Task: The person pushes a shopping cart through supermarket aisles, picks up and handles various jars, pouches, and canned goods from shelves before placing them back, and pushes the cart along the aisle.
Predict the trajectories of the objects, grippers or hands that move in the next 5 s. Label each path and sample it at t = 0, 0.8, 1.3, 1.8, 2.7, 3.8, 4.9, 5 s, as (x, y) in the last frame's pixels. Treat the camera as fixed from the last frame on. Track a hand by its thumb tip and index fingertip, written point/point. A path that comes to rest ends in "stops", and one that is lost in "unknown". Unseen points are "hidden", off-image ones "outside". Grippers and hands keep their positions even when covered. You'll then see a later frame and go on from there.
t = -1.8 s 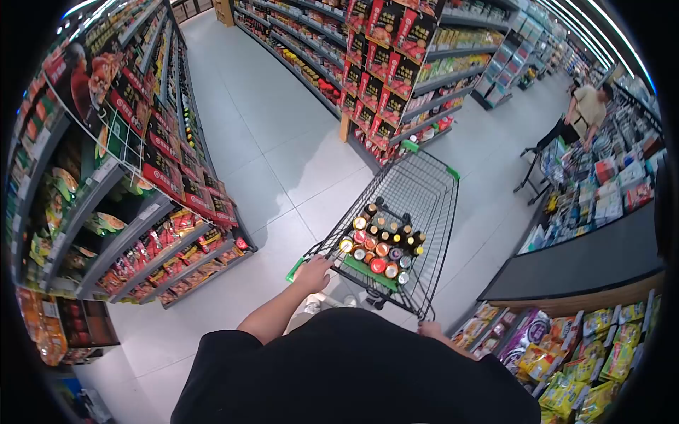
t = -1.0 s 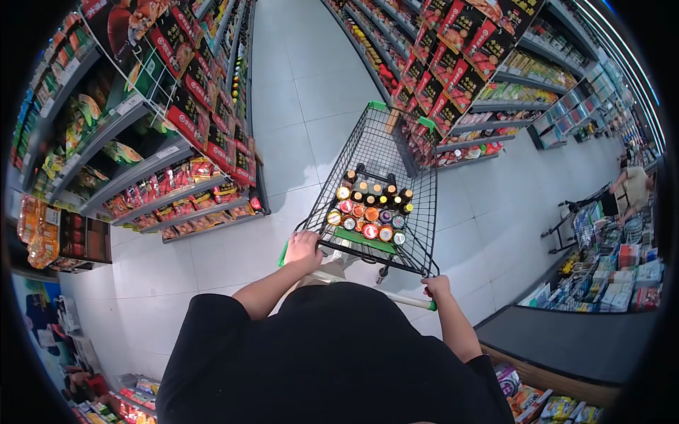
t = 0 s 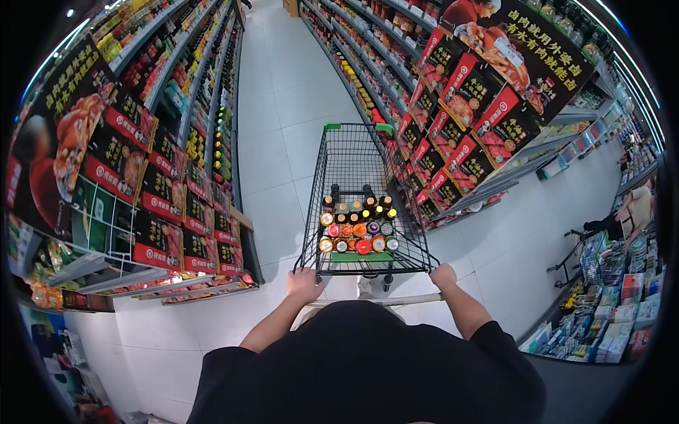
shopping cart with green trim: (358, 207) (354, 146) (340, 104) (329, 73) (331, 51) (332, 30) (339, 28) (338, 29)
left hand: (322, 284)/(314, 276) (322, 218)/(311, 216) (320, 172)/(303, 177) (309, 133)/(293, 138) (299, 92)/(288, 97) (337, 63)/(332, 66) (356, 61)/(356, 58) (356, 62)/(357, 59)
right hand: (434, 273)/(438, 273) (420, 216)/(424, 215) (408, 176)/(413, 177) (390, 131)/(396, 129) (369, 84)/(375, 87) (426, 79)/(440, 84) (434, 88)/(444, 93) (432, 82)/(442, 89)

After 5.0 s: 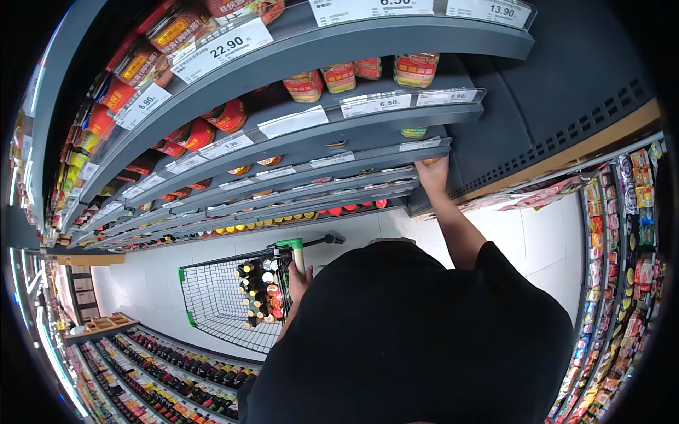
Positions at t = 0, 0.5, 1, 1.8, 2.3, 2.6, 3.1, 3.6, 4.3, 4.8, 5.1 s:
shopping cart with green trim: (242, 297) (236, 298) (236, 298) (239, 297) (238, 298) stops
red-label jar with gold lid: (429, 161) (369, 212) (362, 230) (422, 162) (418, 161) stops
black-label jar with gold lid: (361, 171) (361, 171) (361, 171) (361, 171) (361, 171) (361, 171) (362, 172) (363, 172) (319, 241) (334, 230) (360, 181)
left hand: (310, 264)/(295, 259) (357, 239)/(335, 202) (363, 246)/(362, 210) (307, 272)/(307, 254) (307, 271)/(307, 256) (307, 271)/(307, 256) (307, 272)/(306, 257) (307, 272)/(306, 257) (326, 257)/(306, 222) (328, 256)/(314, 230) (311, 271)/(307, 255)
right hand: (414, 154)/(432, 143) (377, 196)/(368, 197) (370, 209)/(359, 220) (408, 158)/(427, 144) (407, 161)/(417, 147) (367, 186)/(371, 160) (354, 164)/(361, 148) (359, 172)/(366, 156) (334, 203)/(325, 226) (341, 215)/(342, 204) (359, 186)/(367, 165)

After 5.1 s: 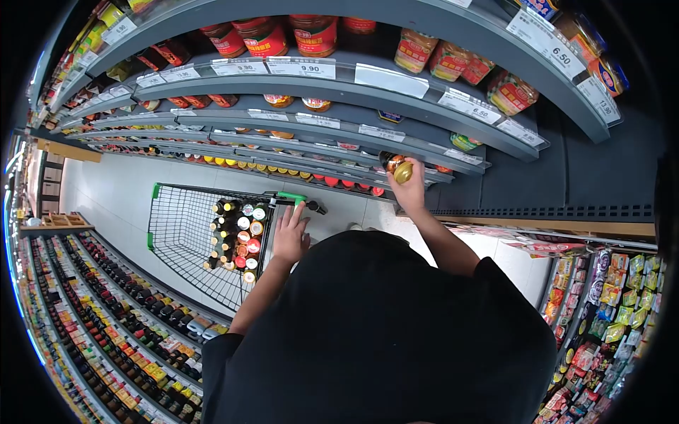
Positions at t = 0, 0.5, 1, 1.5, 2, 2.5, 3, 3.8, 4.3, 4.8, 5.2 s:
shopping cart with green trim: (215, 238) (212, 236) (205, 241) (199, 240) (186, 232) (174, 229) (160, 228) (149, 214) (171, 216) (166, 217) (164, 216)
dark sauce jar with red lid and white label: (348, 146) (348, 146) (348, 146) (345, 146) (345, 146) (348, 148) (293, 181) (259, 195) (341, 154) (344, 150) (342, 148)
left hand: (305, 234)/(308, 215) (300, 230)/(305, 220) (297, 231)/(302, 224) (284, 232)/(290, 224) (265, 231)/(271, 223) (247, 228)/(254, 220) (240, 224)/(237, 205) (259, 211)/(256, 177) (247, 212)/(249, 196) (246, 210)/(247, 199) (244, 207)/(246, 199)
right hand: (390, 169)/(407, 154) (391, 150)/(405, 140) (358, 169)/(365, 149) (344, 144)/(348, 131) (342, 147)/(348, 129) (340, 155)/(357, 141) (283, 184)/(299, 167) (272, 180)/(268, 187) (331, 161)/(352, 146) (333, 147)/(353, 134) (334, 148)/(351, 141)

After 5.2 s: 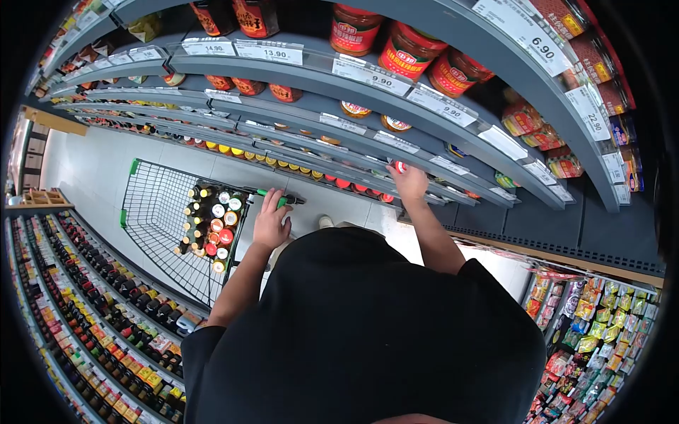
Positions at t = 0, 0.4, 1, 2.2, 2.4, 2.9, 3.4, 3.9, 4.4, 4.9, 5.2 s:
shopping cart with green trim: (191, 223) (185, 224) (172, 232) (147, 235) (147, 235) (147, 235) (161, 231) (155, 231) (152, 229) (146, 228) (139, 224)
orange-label jar with red lid: (330, 140) (330, 140) (328, 139) (316, 164) (290, 197) (287, 204) (328, 150) (330, 137) (322, 137) (293, 127) hidden
yellow sauce jar with orange lid and white label: hidden (304, 128) (304, 128) (304, 128) (304, 128) (304, 128) (304, 128) (304, 128) (304, 128) (304, 128) (279, 118)
left hand: (287, 216)/(290, 207) (281, 214)/(287, 208) (272, 217)/(280, 208) (259, 215)/(255, 196) (289, 214)/(268, 179) (286, 215)/(270, 185) (238, 244)/(224, 232) (236, 241)/(226, 235) (232, 236)/(225, 237) (226, 235)/(220, 237) (218, 232)/(213, 235)
right hand: (388, 165)/(404, 160) (390, 157)/(402, 155) (321, 141)/(331, 125) (314, 167)/(324, 149) (300, 176)/(296, 177) (295, 182)/(286, 187) (324, 166)/(329, 139) (322, 145)/(332, 122) (313, 138)/(324, 124) (285, 141)/(295, 118) (277, 122)/(282, 109)

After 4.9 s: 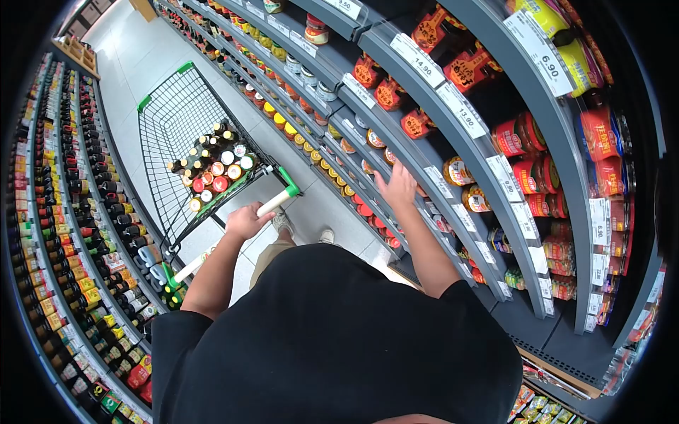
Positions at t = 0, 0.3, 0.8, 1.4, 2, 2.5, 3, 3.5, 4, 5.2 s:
shopping cart with green trim: (202, 159) (193, 149) (173, 131) (177, 119) (190, 107) (190, 107) (189, 112) (185, 110) (183, 108) (158, 99)
yellow sauce jar with orange lid and white label: (376, 138) (371, 135) (372, 142) (372, 146) (300, 142) (330, 157) (378, 150) (373, 140) (369, 137) hidden
left hand: (276, 213)/(263, 209) (269, 206)/(256, 204) (251, 185)/(242, 185) (242, 168)/(230, 169) (290, 130)/(298, 122) (307, 146)/(310, 132) (243, 167)/(244, 152) (243, 165)/(242, 155) (243, 165)/(240, 156) (220, 151)/(217, 144)
right hand: (379, 164)/(397, 150) (375, 141)/(384, 132) (369, 144)/(381, 126) (363, 157)/(380, 143) (343, 134)/(325, 126) (353, 152)/(343, 153) (374, 146)/(390, 147) (369, 133)/(386, 130) (376, 132)/(388, 132) (310, 94)/(333, 86)

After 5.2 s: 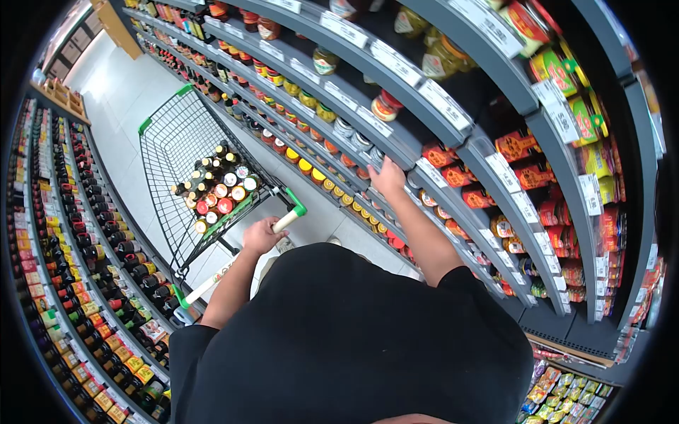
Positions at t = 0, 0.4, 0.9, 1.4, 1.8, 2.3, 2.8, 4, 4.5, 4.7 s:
shopping cart with green trim: (204, 182) (188, 180) (181, 162) (186, 150) (203, 116) (203, 116) (191, 139) (179, 138) stops
white-label jar with black lid: (378, 156) (382, 159) (383, 159) (386, 165) (328, 158) (323, 163) (390, 170) hidden hidden hidden
white-label jar with black lid: (361, 142) (361, 142) (361, 142) (361, 142) (361, 142) (361, 142) (361, 142) (342, 129) (346, 132) (348, 134)
left hand: (289, 233)/(281, 223) (267, 238)/(259, 228) (250, 218)/(243, 209) (249, 207)/(239, 192) (311, 175)/(312, 136) (321, 174)/(330, 139) (261, 196)/(263, 174) (261, 193)/(262, 170) stops
right hand: (371, 166)/(390, 153) (375, 162)/(395, 145) (376, 166)/(398, 150) (378, 165)/(392, 159) (326, 160)/(330, 145) (335, 157)/(328, 157) (383, 162)/(400, 163) (336, 128)/(353, 118) (338, 130)/(354, 117) (339, 134)/(357, 123)

